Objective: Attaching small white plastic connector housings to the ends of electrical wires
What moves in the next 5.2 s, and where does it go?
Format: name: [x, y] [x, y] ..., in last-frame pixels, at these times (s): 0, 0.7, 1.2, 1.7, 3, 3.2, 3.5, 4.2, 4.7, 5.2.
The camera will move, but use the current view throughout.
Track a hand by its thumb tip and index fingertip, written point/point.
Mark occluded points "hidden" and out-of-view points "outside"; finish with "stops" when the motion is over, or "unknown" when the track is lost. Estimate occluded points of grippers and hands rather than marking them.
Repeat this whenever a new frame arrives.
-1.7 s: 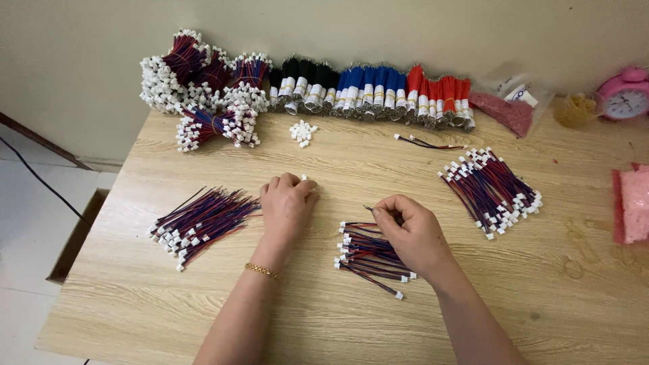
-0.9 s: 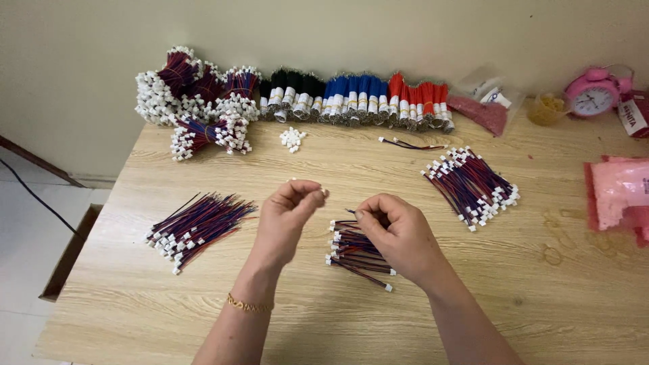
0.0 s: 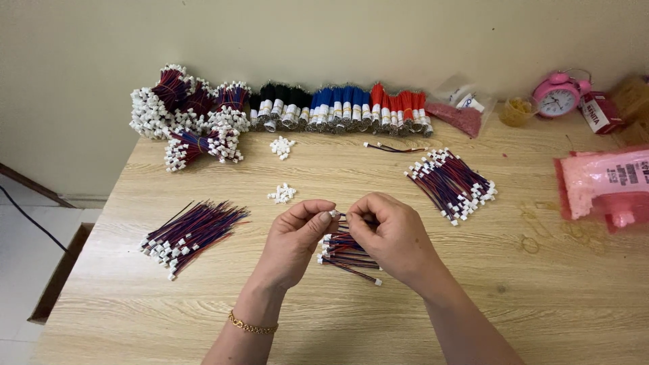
bunch of wires with connectors on both ends: [348, 250] [348, 250] [348, 250] [348, 250] [348, 250] [348, 250] [343, 242] [452, 184] [435, 203] [435, 203]
bunch of wires with one bare end: [192, 233] [192, 233] [192, 233] [192, 233] [192, 233] [192, 233] [192, 233] [192, 233] [189, 236] [306, 248]
left hand: [327, 215]/[332, 207] [335, 213]/[339, 206] [334, 212]/[337, 205] [338, 211]/[342, 204] [336, 212]/[339, 205] [339, 211]/[342, 205] [330, 231]/[333, 227] [251, 232]/[242, 213] [209, 244]/[188, 225] [323, 260]/[299, 246]
right hand: [350, 218]/[352, 221] [352, 214]/[356, 220] [351, 214]/[354, 219] [348, 211]/[348, 217] [353, 207]/[357, 216] [348, 206]/[353, 216] [331, 257]/[336, 214] [435, 194]/[437, 194] [351, 223]/[355, 200] [331, 256]/[325, 228]

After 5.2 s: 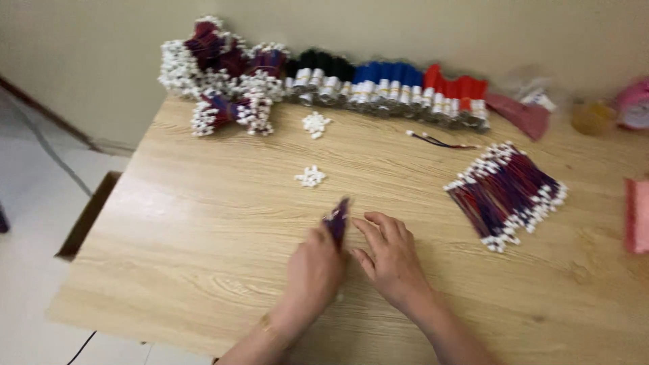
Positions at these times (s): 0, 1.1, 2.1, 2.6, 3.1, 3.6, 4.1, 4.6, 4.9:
bunch of wires with one bare end: [331, 238] [375, 217] [376, 189] stops
red and blue wire lead: hidden hidden hidden [403, 212] [408, 232] [390, 247] [400, 243] [400, 238] [391, 244]
left hand: [345, 252]/[322, 233] [361, 241]/[375, 223] [387, 223]/[392, 196] [411, 225]/[413, 200] [368, 236]/[370, 237] [375, 245]/[376, 242] [372, 239]/[376, 238] [369, 234]/[372, 233] [367, 240]/[368, 234]
right hand: [356, 252]/[354, 221] [403, 232]/[407, 209] [422, 199]/[428, 193] [419, 219]/[414, 209] [450, 236]/[446, 225] [390, 249]/[385, 251] [388, 239]/[385, 242] [388, 235]/[384, 226] [378, 240]/[377, 239]

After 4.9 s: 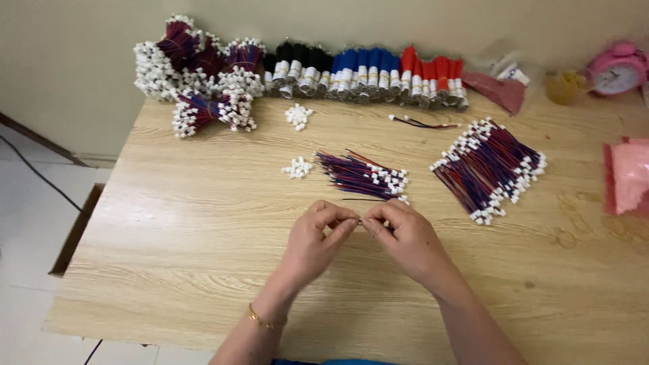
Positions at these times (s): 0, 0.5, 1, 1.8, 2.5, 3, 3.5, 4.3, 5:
red and blue wire lead: [379, 224] [386, 211] [387, 210] [393, 220] [392, 218] [386, 217] [390, 217] [387, 221] [360, 237]
small white connector housing: hidden [288, 168] [344, 192] [361, 209] [362, 211] [360, 209] [359, 207] [362, 212] hidden
left hand: [356, 222]/[356, 216] [285, 171]/[285, 167] [341, 196]/[344, 182] [353, 209]/[359, 200] [355, 210]/[360, 203] [357, 207]/[362, 200] [354, 205]/[359, 198] [357, 214]/[360, 207] [334, 231]/[334, 227]
right hand: [366, 221]/[366, 221] [372, 210]/[369, 214] [368, 210]/[368, 213] [377, 213]/[380, 219] [375, 214]/[375, 213] [367, 211]/[368, 215] [369, 218]/[371, 220] [370, 213]/[373, 220] [373, 180]/[376, 179]

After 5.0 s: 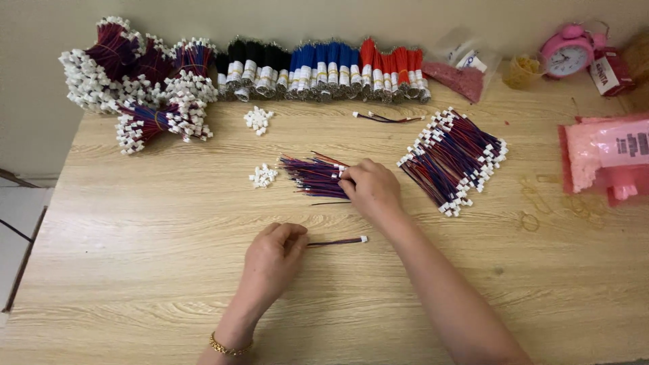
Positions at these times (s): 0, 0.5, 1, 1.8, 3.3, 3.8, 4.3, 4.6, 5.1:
red and blue wire lead: hidden [331, 181] [357, 210] [346, 212] [342, 208] [356, 212] [356, 207] [354, 212] [362, 229]
small white connector housing: hidden hidden hidden hidden hidden hidden [258, 176] [255, 177] [327, 220]
left hand: [305, 240]/[304, 235] [302, 213]/[305, 199] [356, 212]/[364, 209] [321, 222]/[325, 220] [318, 213]/[320, 212] [288, 215]/[292, 211] [257, 181]/[255, 176] [255, 177]/[253, 176] [320, 219]/[327, 213]
right hand: [341, 181]/[344, 180] [351, 183]/[353, 175] [362, 214]/[365, 214] [373, 213]/[368, 204] [344, 211]/[338, 214] [340, 215]/[337, 213] [338, 211]/[338, 214] [337, 216]/[337, 219] [343, 226]/[349, 232]

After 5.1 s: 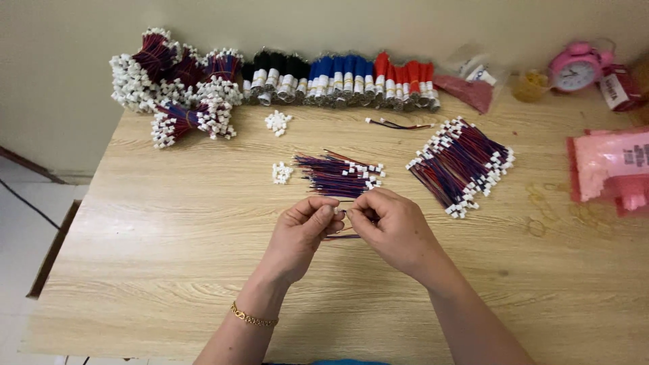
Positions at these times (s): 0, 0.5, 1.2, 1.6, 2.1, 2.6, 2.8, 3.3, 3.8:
red and blue wire lead: [368, 215] [365, 216] [356, 210] [359, 211] [359, 211] [357, 210] [357, 210] [341, 231] [346, 234]
left hand: [330, 208]/[337, 204] [327, 209]/[333, 203] [323, 198]/[327, 195] [325, 199]/[331, 196] [325, 201]/[332, 197] [325, 200]/[330, 196] [326, 201]/[331, 198] [314, 226]/[315, 224] [326, 225]/[323, 221]
right hand: [351, 211]/[356, 218] [347, 214]/[351, 218] [336, 211]/[332, 206] [346, 205]/[347, 215] [350, 204]/[349, 213] [350, 202]/[349, 212] [345, 202]/[346, 210] [381, 194]/[385, 190] [371, 203]/[377, 198]

